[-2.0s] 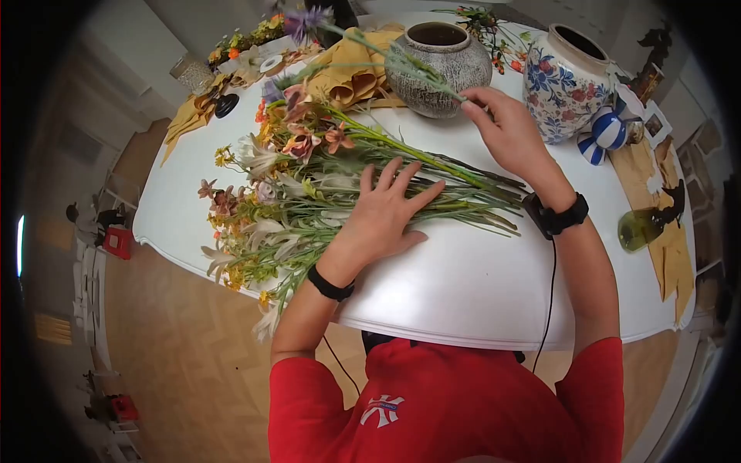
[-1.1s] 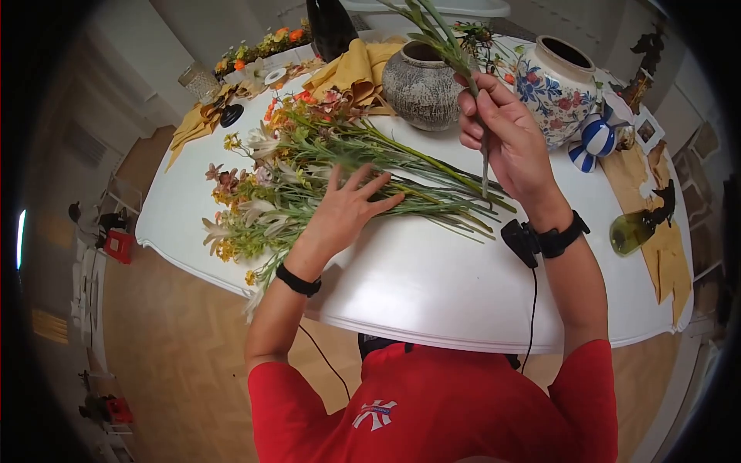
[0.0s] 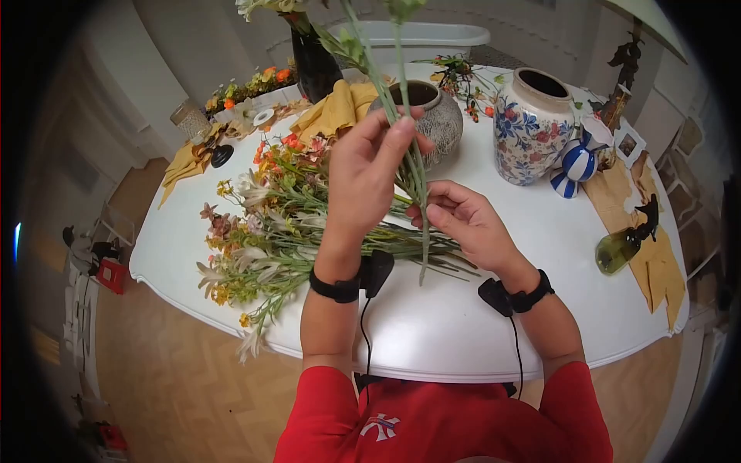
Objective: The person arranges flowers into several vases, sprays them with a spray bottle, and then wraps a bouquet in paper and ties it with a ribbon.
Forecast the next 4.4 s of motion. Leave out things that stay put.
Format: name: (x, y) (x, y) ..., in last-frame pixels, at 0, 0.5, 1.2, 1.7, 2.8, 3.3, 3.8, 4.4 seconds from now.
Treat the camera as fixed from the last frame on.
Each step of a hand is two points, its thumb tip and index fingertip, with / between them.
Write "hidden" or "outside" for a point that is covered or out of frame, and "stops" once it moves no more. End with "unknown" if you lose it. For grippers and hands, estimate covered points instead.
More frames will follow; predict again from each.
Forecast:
purple flower stem: (396, 122) (403, 70) (422, 18) (411, 53) (418, 58) stops
pink orchid with thick green stem: (379, 195) (379, 195) (379, 195) (379, 195) (379, 195) (379, 195) (377, 185) (323, 131)
left hand: (403, 121)/(415, 112) (342, 110)/(348, 91) (289, 110)/(306, 101) (309, 111)/(319, 104) (339, 120)/(338, 113) (348, 134)/(342, 125) (346, 157)/(340, 142) (338, 133)/(339, 136)
right hand: (428, 209)/(413, 194) (404, 102)/(392, 92) (411, 27)/(418, 19) (410, 77)/(416, 67) (413, 81)/(427, 73) (410, 143)/(409, 129) (416, 202)/(416, 195) (409, 181)/(409, 169)

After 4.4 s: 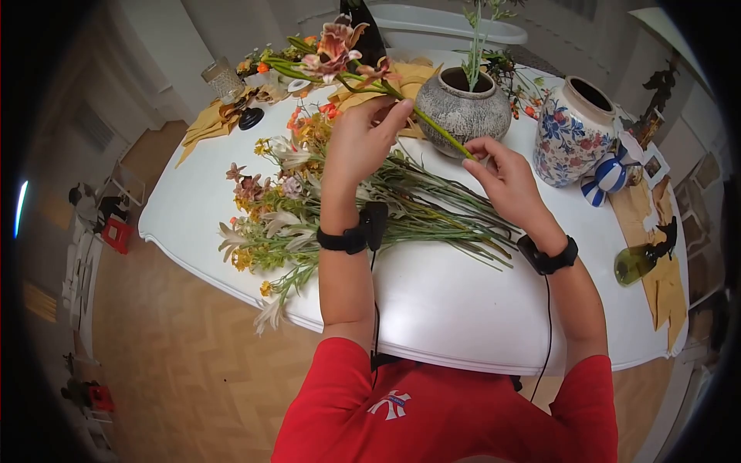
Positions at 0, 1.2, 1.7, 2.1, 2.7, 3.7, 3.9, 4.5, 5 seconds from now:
pink orchid with thick green stem: (399, 98) (565, 103) (604, 74) (614, 66) (593, 49) (588, 73) (597, 62) stops
left hand: (408, 104)/(402, 108) (444, 97)/(450, 86) unknown
right hand: (469, 164)/(469, 152) (569, 115)/(538, 101) unknown

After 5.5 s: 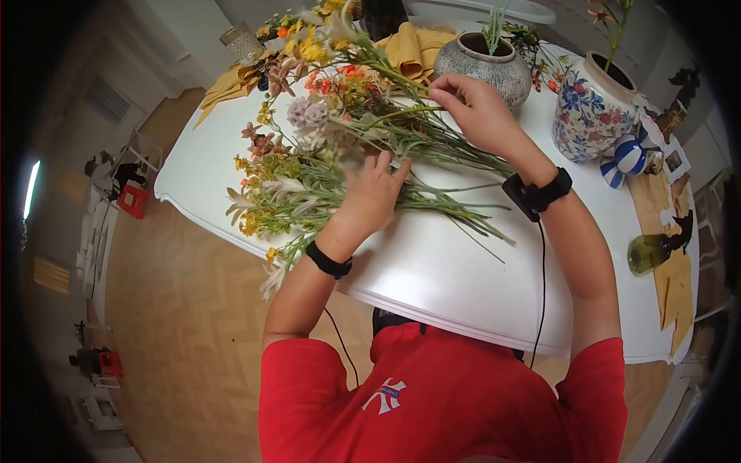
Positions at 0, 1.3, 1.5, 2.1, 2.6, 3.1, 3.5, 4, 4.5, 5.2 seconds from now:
branching peach flower stem with buds: (399, 81) (574, 86) (567, 118) (606, 143) (641, 101) (694, 130) hidden (690, 107) (673, 111) (662, 111)
left hand: (389, 204)/(405, 165) (370, 187)/(404, 171) (380, 201)/(408, 174) (467, 154)/(464, 120) (593, 96)/(603, 114) (598, 106)/(599, 94) (584, 95)/(585, 84) (569, 86)/(568, 76) (533, 52)/(533, 44) (521, 49)/(521, 39)
right hand: (432, 95)/(434, 94) (559, 81)/(529, 58) (570, 86)/(539, 61) (593, 113)/(562, 84) (579, 155)/(560, 150) (638, 136)/(625, 125) unknown

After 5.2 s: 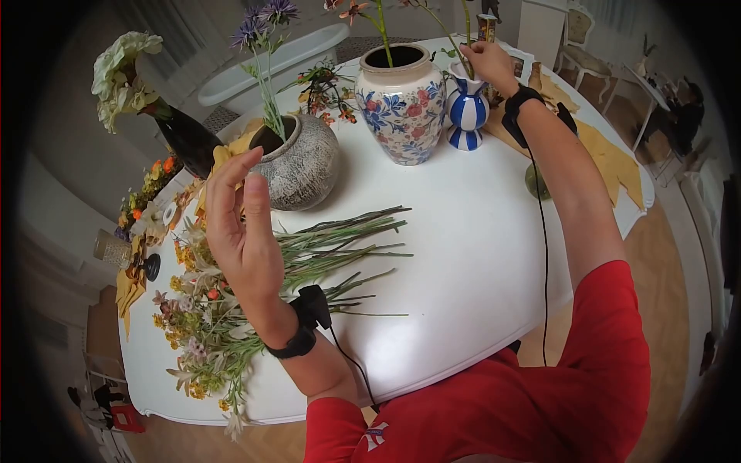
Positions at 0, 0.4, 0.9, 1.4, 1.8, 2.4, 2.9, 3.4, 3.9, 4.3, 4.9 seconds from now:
green spray bottle: (537, 181) (537, 181) (537, 181) (537, 181) (537, 181) (537, 181) (537, 181) (541, 182) (354, 188) (289, 105) (332, 187)
left hand: (253, 174)/(254, 154) (255, 177)/(254, 155) (261, 177)/(261, 156) (254, 179)/(255, 158) (252, 183)/(252, 160) (253, 185)/(253, 160) (276, 178)/(275, 170) (319, 178)/(315, 169) (257, 225)/(254, 223) (227, 232)/(226, 227) (236, 228)/(233, 222)
right hand: (459, 50)/(468, 53) (457, 56)/(470, 55) (460, 88)/(477, 53) (468, 89)/(481, 58) (476, 87)/(486, 59) (481, 103)/(511, 57) (558, 146)/(582, 115) (533, 156)/(526, 150) (320, 139)/(308, 110) (251, 74)/(255, 66) (292, 153)/(293, 138)

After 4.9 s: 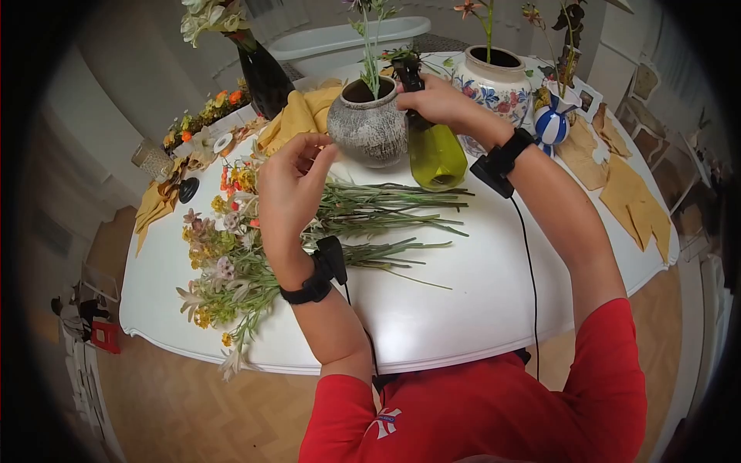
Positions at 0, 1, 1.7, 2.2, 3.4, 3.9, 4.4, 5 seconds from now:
green spray bottle: (432, 144) (441, 136) (538, 46) (538, 101) (582, 180) (583, 175) (594, 120) (588, 67)
left hand: (331, 149)/(326, 146) (342, 151)/(334, 141) (347, 151)/(340, 139) (353, 153)/(342, 141) (377, 155)/(366, 143) (370, 155)/(362, 141) (366, 154)/(358, 141) (359, 153)/(349, 138)
right hand: (395, 106)/(397, 95) (394, 93)/(394, 81) outside (514, 43)/(513, 44) (573, 128)/(573, 120) (572, 130)/(573, 122) (576, 68)/(576, 59) (566, 21)/(568, 17)

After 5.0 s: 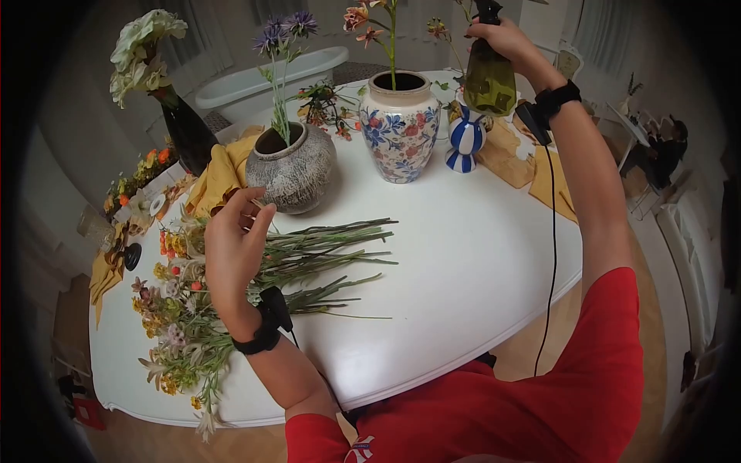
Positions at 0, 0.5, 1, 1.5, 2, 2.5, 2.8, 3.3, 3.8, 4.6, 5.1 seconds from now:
green spray bottle: (490, 72) (464, 46) (473, 88) (486, 189) (540, 222) stops
pale green leafy flower stem: hidden hidden hidden hidden hidden hidden hidden hidden (269, 241) (266, 231) (247, 225)
left hand: (270, 208)/(260, 195) (272, 206)/(263, 192) (275, 203)/(266, 191) (284, 204)/(274, 190) (282, 208)/(272, 197) (291, 229)/(282, 215) (261, 242)/(251, 231) (261, 231)/(253, 220) (247, 238)/(238, 227) (241, 260)/(240, 247) (237, 266)/(235, 252)
right hand: (467, 28)/(469, 24) (440, 2)/(441, 3) (450, 48)/(451, 43) (475, 148)/(477, 132) (546, 194)/(544, 176) (547, 195)/(554, 180) (577, 194)/(607, 184) (337, 228)/(327, 212) (312, 240)/(313, 232) (311, 227)/(306, 223) (293, 217)/(293, 214)

